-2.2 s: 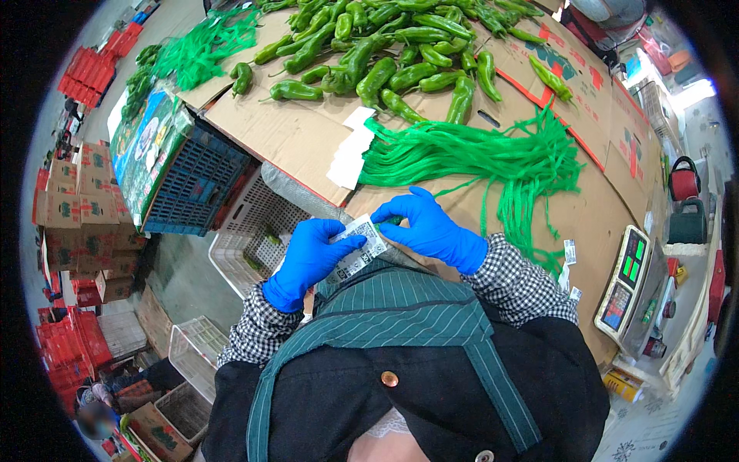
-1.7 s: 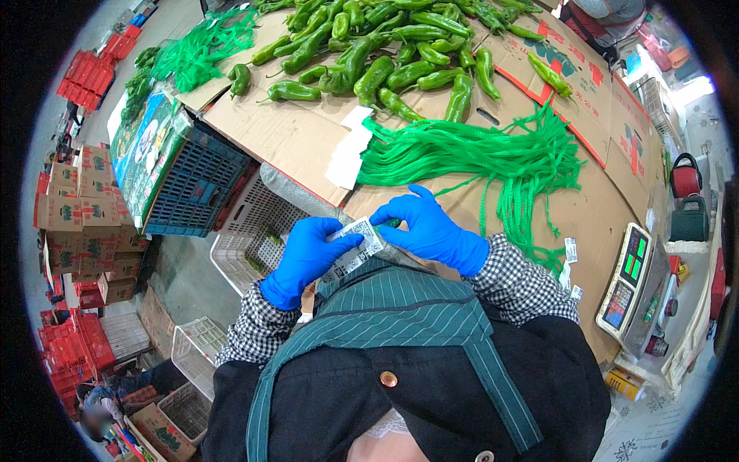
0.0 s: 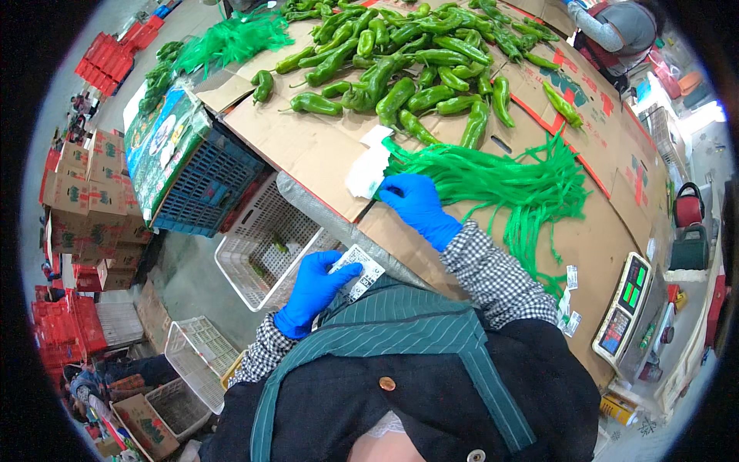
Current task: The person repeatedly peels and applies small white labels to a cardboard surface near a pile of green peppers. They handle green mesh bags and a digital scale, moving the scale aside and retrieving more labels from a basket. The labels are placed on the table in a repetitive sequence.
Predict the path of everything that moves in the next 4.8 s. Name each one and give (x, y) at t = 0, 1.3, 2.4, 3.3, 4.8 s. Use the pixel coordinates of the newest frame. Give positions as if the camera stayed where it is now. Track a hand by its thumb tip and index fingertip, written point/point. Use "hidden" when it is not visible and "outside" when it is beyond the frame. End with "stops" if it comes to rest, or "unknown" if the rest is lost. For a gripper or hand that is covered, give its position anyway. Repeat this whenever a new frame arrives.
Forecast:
strip of white printed labels: (357, 271) (360, 256) (364, 271) (348, 258) (381, 271)
green mesh bag with white tag: (380, 188) (392, 234) hidden hidden hidden
green mesh bag with white tag: hidden hidden hidden (385, 214) (410, 230)
left hand: (358, 271)/(358, 266) (368, 244)/(360, 245) (364, 265)/(372, 252) (348, 245)/(347, 243) (384, 263)/(388, 256)
right hand: (380, 196)/(385, 190) (394, 240)/(388, 230) (408, 228)/(408, 220) (396, 222)/(386, 212) (406, 229)/(402, 225)

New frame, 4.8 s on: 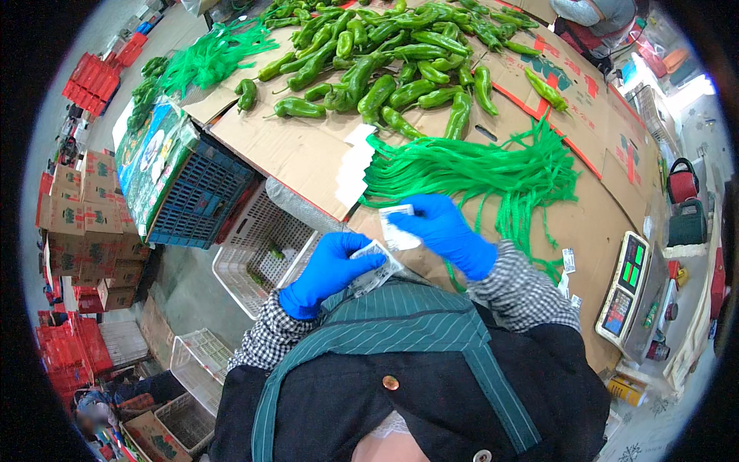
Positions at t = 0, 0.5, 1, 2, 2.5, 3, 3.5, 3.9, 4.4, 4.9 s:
strip of white printed labels: (374, 268) (364, 276) (364, 285) (348, 270) (343, 253) (347, 255) (349, 255) (350, 253) (377, 263) (364, 282)
green mesh bag with white tag: hidden hidden (379, 175) (368, 204) (377, 223) (379, 233) (378, 233) (378, 229) (386, 225) hidden
left hand: (377, 259)/(380, 252) (364, 271)/(370, 261) (364, 290)/(371, 282) (343, 265)/(350, 254) (343, 241)/(337, 244) (355, 243)/(350, 241) (357, 239)/(352, 242) (356, 243)/(357, 239) (380, 254)/(381, 253) (360, 281)/(372, 267)
right hand: (396, 224)/(392, 220) (363, 206)/(371, 194) (385, 186)/(385, 181) (376, 209)/(373, 199) (391, 232)/(374, 220) (390, 240)/(375, 229) (388, 241)/(377, 231) (375, 229)/(370, 220) (380, 218)/(381, 219) (378, 217)/(383, 208)

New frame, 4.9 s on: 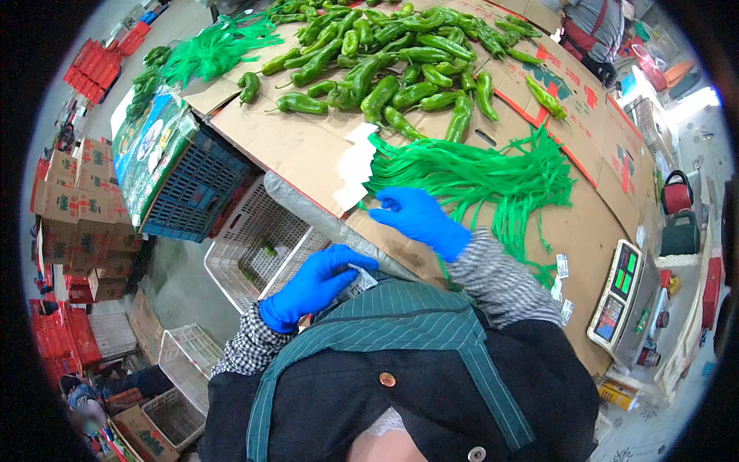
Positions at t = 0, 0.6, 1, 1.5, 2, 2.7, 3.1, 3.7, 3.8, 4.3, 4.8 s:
strip of white printed labels: (361, 280) (351, 253) (354, 249) (354, 251) (325, 259) (345, 275) (356, 277) (364, 277) (365, 277) (351, 273) (354, 256)
green mesh bag with white tag: hidden (382, 202) (378, 225) (377, 230) (389, 233) (492, 297) hidden hidden hidden hidden hidden
green mesh bag with white tag: hidden hidden hidden hidden hidden hidden hidden (379, 173) (387, 164) (399, 149) (376, 226)
left hand: (357, 279)/(369, 265) (350, 239)/(350, 238) (366, 233)/(359, 233) (365, 236)/(357, 235) (335, 253)/(339, 244) (354, 268)/(359, 258) (359, 276)/(366, 266) (358, 283)/(364, 273) (359, 282)/(366, 273) (352, 267)/(354, 253) (351, 250)/(352, 216)
right hand: (376, 216)/(381, 207) (387, 208)/(385, 204) (384, 230)/(383, 225) (381, 238)/(379, 229) (381, 234)/(383, 232) (461, 269)/(453, 264) (363, 200)/(371, 196) (378, 184)/(379, 183) (384, 178)/(385, 175) (404, 159)/(399, 152) (387, 227)/(377, 225)

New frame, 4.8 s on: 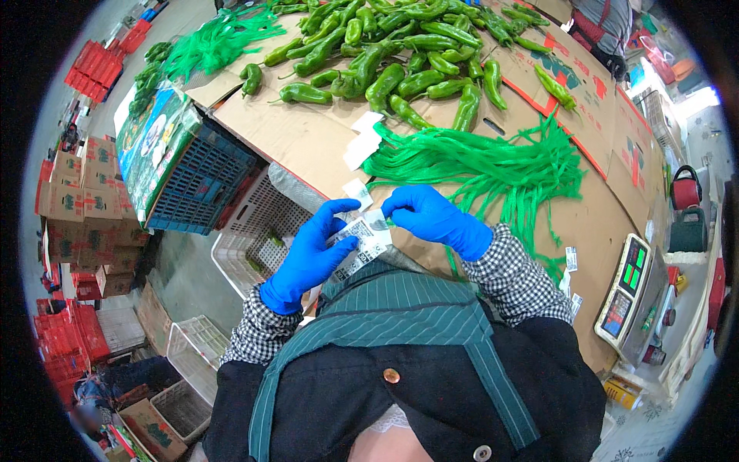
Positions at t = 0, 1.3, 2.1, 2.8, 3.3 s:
strip of white printed labels: (359, 247) (341, 272) (382, 250) (369, 274) (364, 277)
green mesh bag with white tag: (382, 216) (395, 225) (381, 228) hidden hidden
left hand: (357, 241)/(357, 207) (356, 269)/(354, 256) (376, 247)/(375, 240) (362, 276)/(377, 259) (364, 276)/(365, 271)
right hand: (394, 217)/(383, 215) (392, 229)/(387, 221) (376, 220)/(375, 223) (486, 240)/(486, 238) (369, 194)/(371, 180)

